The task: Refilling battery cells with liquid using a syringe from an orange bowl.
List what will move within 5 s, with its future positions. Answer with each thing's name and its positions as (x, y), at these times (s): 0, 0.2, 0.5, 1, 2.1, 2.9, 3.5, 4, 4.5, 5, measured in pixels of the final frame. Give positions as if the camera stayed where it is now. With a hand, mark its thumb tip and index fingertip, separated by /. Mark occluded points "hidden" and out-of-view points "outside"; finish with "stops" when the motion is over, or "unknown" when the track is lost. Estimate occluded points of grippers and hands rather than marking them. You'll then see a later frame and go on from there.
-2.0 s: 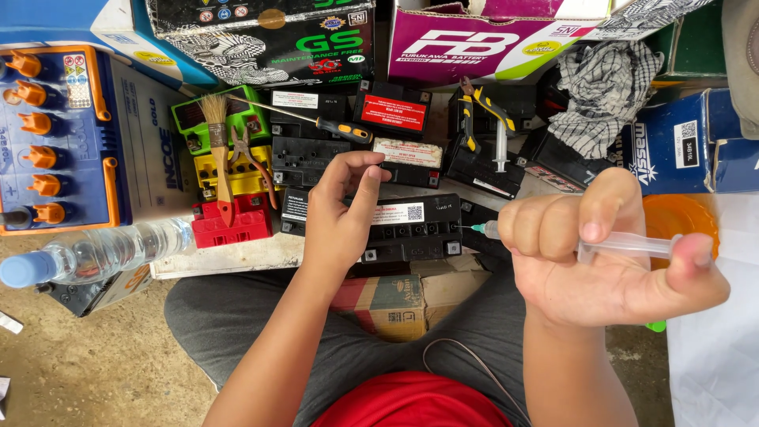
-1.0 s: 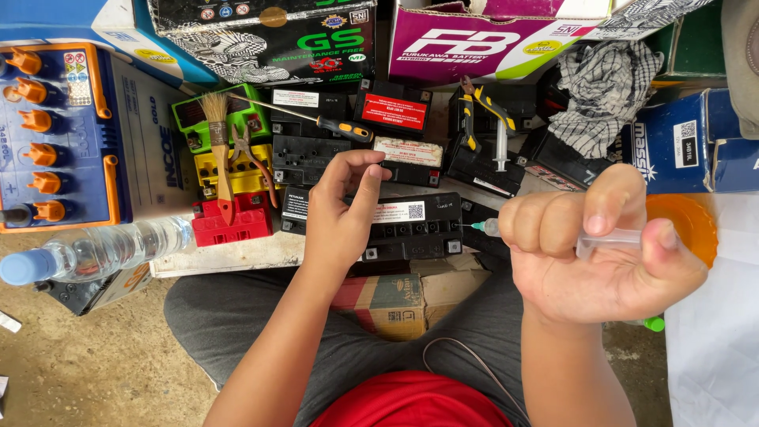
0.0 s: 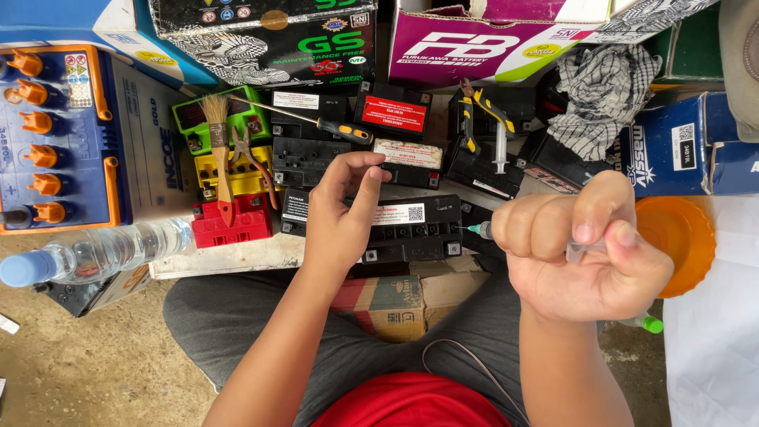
clear plastic syringe with green needle hub: (567, 243) (567, 243) (566, 242) (534, 251) (699, 313) (668, 274) (654, 264) (663, 263) (652, 260) (650, 257)
left hand: (376, 171)/(382, 162) (376, 171)/(382, 162) (376, 171)/(382, 162) (337, 175)/(359, 161) (666, 339)/(677, 334) (633, 290)/(637, 286) (627, 287)/(622, 273) (628, 288)/(629, 270) (620, 281)/(618, 270) (621, 276)/(615, 272)
right hand: (617, 234)/(582, 236) (609, 232)/(580, 235) (596, 232)/(578, 229) (522, 268)/(534, 246) (672, 316)/(712, 303) (646, 285)/(662, 273) (640, 275)/(644, 265) (649, 275)/(660, 261) (637, 270)/(647, 258) (634, 267)/(639, 255)

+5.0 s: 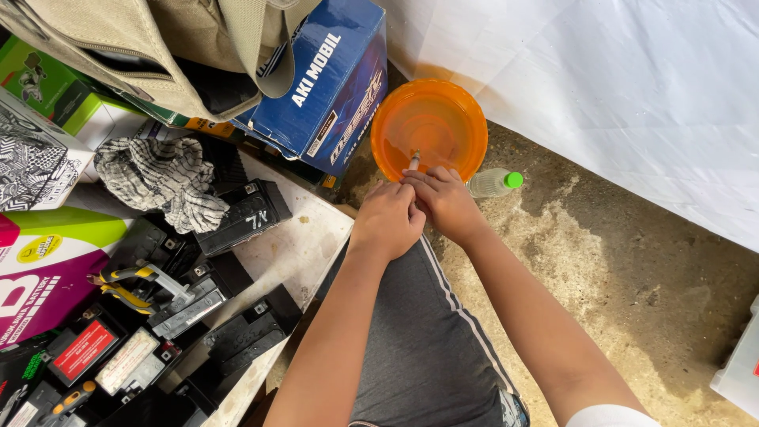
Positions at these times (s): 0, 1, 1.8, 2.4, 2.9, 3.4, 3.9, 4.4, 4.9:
left hand: (412, 209)/(409, 207) (411, 205)/(407, 206) (408, 208)/(406, 211) (409, 211)/(406, 213) (411, 215)/(409, 218) (411, 218)/(409, 223) (411, 219)/(408, 224) (415, 215)/(408, 221) (416, 208)/(409, 209)
right hand: (409, 193)/(402, 181) (408, 187)/(403, 173) (412, 180)/(404, 168) (414, 177)/(404, 165) (417, 176)/(408, 163) stops

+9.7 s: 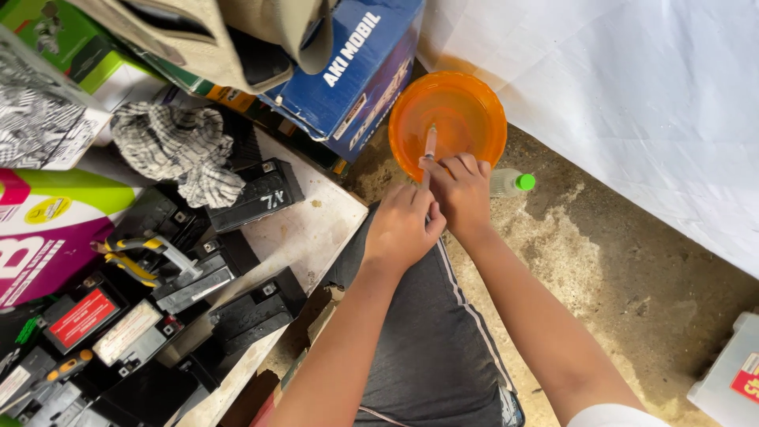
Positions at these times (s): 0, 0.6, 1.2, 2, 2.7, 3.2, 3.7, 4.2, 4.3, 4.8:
clear plastic syringe with green needle hub: (428, 159) (341, 285) outside outside outside outside outside outside outside outside
left hand: (429, 206)/(426, 206) (344, 305)/(321, 281) outside outside outside outside outside outside outside outside
right hand: (434, 171)/(421, 163) (344, 280)/(342, 277) outside (193, 330)/(184, 325) (199, 329)/(184, 335) (199, 329)/(185, 332) stops

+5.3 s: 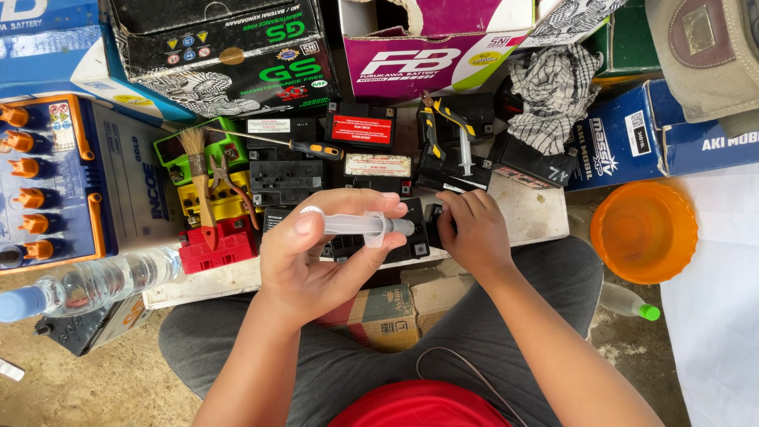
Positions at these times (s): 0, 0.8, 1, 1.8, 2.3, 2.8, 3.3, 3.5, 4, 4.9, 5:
left hand: (381, 241)/(313, 216) (383, 240)/(290, 211) (383, 239)/(291, 214) (385, 238)/(289, 211) (384, 236)/(291, 209) (382, 236)/(299, 206) (382, 238)/(305, 207) (381, 239)/(309, 206) (384, 240)/(315, 208) (383, 234)/(316, 213) (379, 232)/(316, 218)

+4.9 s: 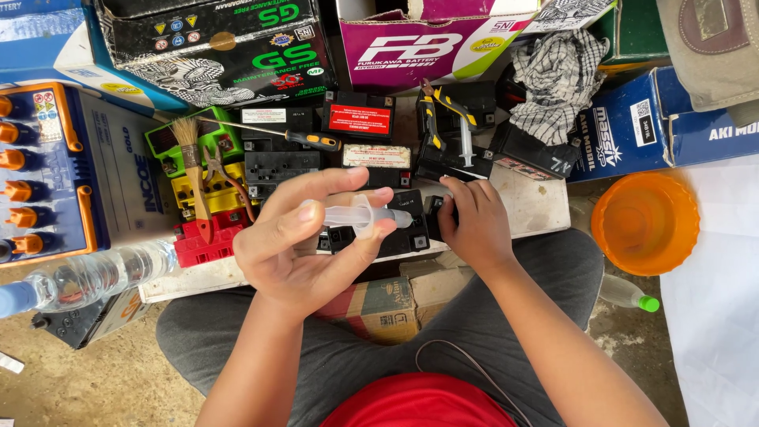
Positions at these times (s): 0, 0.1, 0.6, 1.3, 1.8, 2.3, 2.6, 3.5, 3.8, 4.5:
left hand: (382, 230)/(311, 209) (379, 228)/(312, 214) (383, 235)/(314, 201) (396, 238)/(350, 196) (394, 234)/(323, 189) (386, 230)/(337, 207) (382, 236)/(334, 217) (382, 238)/(338, 220) (380, 238)/(340, 218) (384, 234)/(344, 219)

